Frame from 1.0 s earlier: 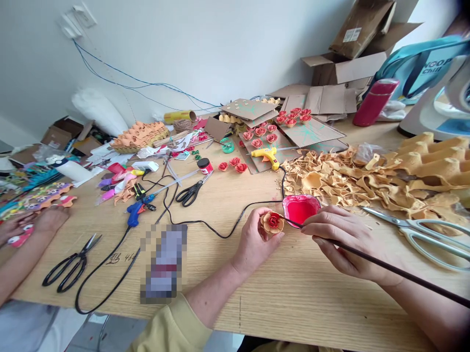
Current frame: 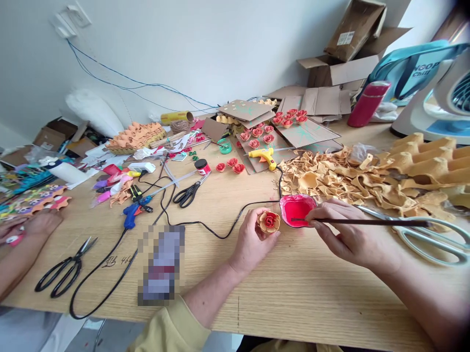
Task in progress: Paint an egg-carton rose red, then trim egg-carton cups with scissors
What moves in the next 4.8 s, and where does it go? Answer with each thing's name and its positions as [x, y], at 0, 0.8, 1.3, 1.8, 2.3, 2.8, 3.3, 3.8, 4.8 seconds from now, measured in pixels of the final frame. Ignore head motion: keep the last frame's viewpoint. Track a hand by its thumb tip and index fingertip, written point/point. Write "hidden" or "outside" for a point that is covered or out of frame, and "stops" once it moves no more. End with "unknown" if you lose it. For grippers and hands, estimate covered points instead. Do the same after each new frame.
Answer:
long dark paintbrush: [361, 222] [380, 197] [371, 232] [370, 230] [371, 230] [372, 225] [374, 226] [370, 238] [372, 244]
left hand: [276, 233]/[270, 213] [277, 234]/[271, 215] [279, 238]/[275, 216] [279, 238]/[275, 217] [280, 237]/[274, 216] [279, 235]/[272, 214] [281, 235]/[270, 214] [284, 236]/[271, 212] [281, 238]/[277, 222]
right hand: [313, 223]/[309, 225] [326, 211]/[320, 213] [317, 229]/[306, 226] [320, 228]/[309, 226] [320, 228]/[310, 225] [319, 226]/[307, 225] [318, 225]/[306, 223] [315, 230]/[304, 230] [314, 233]/[304, 233]

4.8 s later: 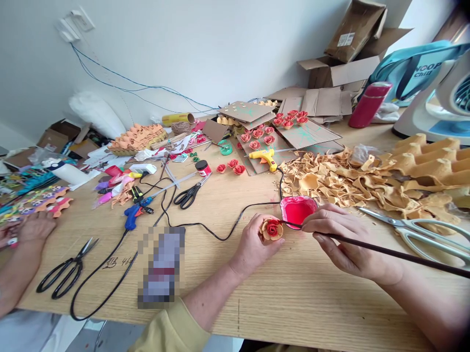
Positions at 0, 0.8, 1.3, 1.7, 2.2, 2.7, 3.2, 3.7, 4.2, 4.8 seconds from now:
egg-carton rose: [272, 230] [270, 228] [268, 226] [266, 225] [265, 223] [264, 220] [268, 223] [270, 226] stops
long dark paintbrush: [375, 247] [376, 251] [375, 241] [375, 236] [379, 240] [374, 208] [343, 203] [383, 219] [377, 236] [376, 237]
left hand: [282, 240]/[278, 224] [283, 238]/[275, 222] [286, 238]/[274, 221] [285, 235]/[273, 221] [283, 234]/[271, 218] [278, 232]/[267, 213] [280, 234]/[272, 216] [284, 238]/[275, 218] [290, 239]/[278, 218] [289, 240]/[281, 220]
right hand: [315, 235]/[305, 235] [316, 235]/[304, 234] [317, 232]/[305, 230] [317, 232]/[306, 230] [318, 234]/[306, 231] [324, 216]/[318, 221] [313, 216]/[312, 224] [328, 221]/[316, 223] [320, 230]/[306, 229] [314, 231]/[302, 229]

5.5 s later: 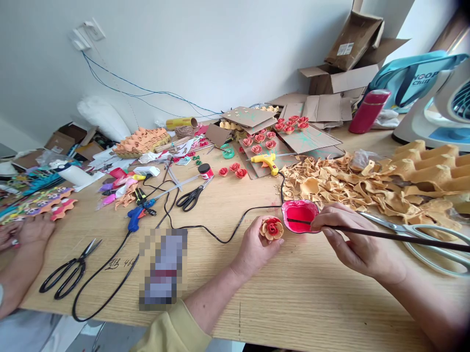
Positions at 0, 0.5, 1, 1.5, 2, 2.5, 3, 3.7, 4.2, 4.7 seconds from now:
long dark paintbrush: [378, 235] [352, 211] [346, 203] [378, 246] [378, 251] [373, 247] [370, 256] [372, 263] [377, 258] [381, 234]
right hand: [323, 230]/[313, 230] [315, 222]/[312, 226] [317, 218]/[317, 225] [317, 237]/[306, 236] [315, 235]/[304, 235] [311, 236]/[303, 237] [309, 240]/[298, 240] [310, 243]/[297, 242] [315, 241]/[303, 241] [319, 229]/[313, 231]

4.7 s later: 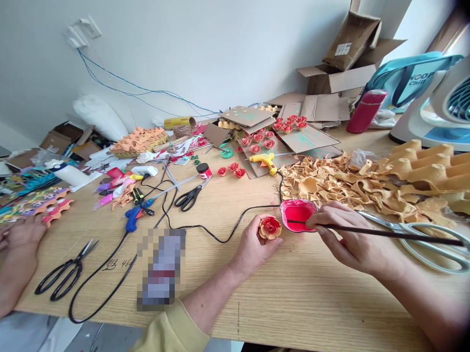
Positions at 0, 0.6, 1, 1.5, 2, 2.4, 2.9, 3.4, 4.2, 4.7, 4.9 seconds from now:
long dark paintbrush: [378, 233] [341, 206] [378, 229] [375, 230] [376, 234] [376, 240] [375, 242] [371, 261] [374, 273] stops
right hand: [317, 228]/[311, 230] [315, 219]/[313, 225] [320, 227]/[311, 228] [317, 230]/[308, 232] [318, 233]/[309, 235] [320, 234]/[309, 231] [317, 237]/[309, 237] [313, 240]/[301, 236] [312, 243]/[298, 241] stops

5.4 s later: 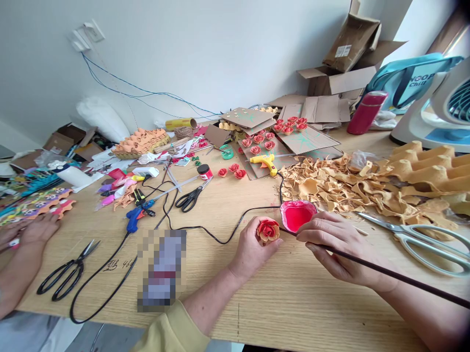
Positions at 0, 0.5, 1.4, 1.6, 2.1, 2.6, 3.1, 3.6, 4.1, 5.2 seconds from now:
long dark paintbrush: [375, 267] [372, 238] [381, 229] [378, 232] [377, 232] [379, 222] [345, 214] [351, 208] [376, 253] [376, 259]
left hand: [282, 240]/[274, 225] [279, 236]/[269, 221] [285, 240]/[275, 223] [285, 240]/[276, 223] [282, 237]/[273, 223] [279, 233]/[269, 217] [281, 237]/[271, 216] [280, 236]/[272, 216] [285, 242]/[278, 220] [285, 244]/[281, 223]
right hand: [310, 244]/[298, 244] [313, 231]/[309, 232] [322, 225]/[313, 222] [318, 229]/[307, 224] [322, 228]/[312, 225] [319, 221]/[313, 224] [312, 222]/[310, 229] [318, 219]/[318, 229] [320, 240]/[307, 237] [311, 241]/[300, 241]

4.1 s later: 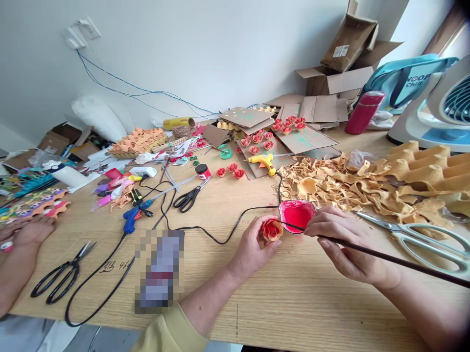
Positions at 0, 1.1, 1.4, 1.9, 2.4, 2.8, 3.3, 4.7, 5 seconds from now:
long dark paintbrush: [375, 252] [374, 259] [375, 254] [376, 252] [377, 245] [375, 234] [375, 231] [376, 231] [376, 227]
right hand: [318, 240]/[306, 237] [310, 241]/[298, 241] [315, 238]/[304, 237] [314, 236]/[304, 236] [318, 233]/[310, 235] [317, 230]/[307, 229] [322, 229]/[312, 232] [325, 227]/[313, 228] [322, 218]/[312, 215]

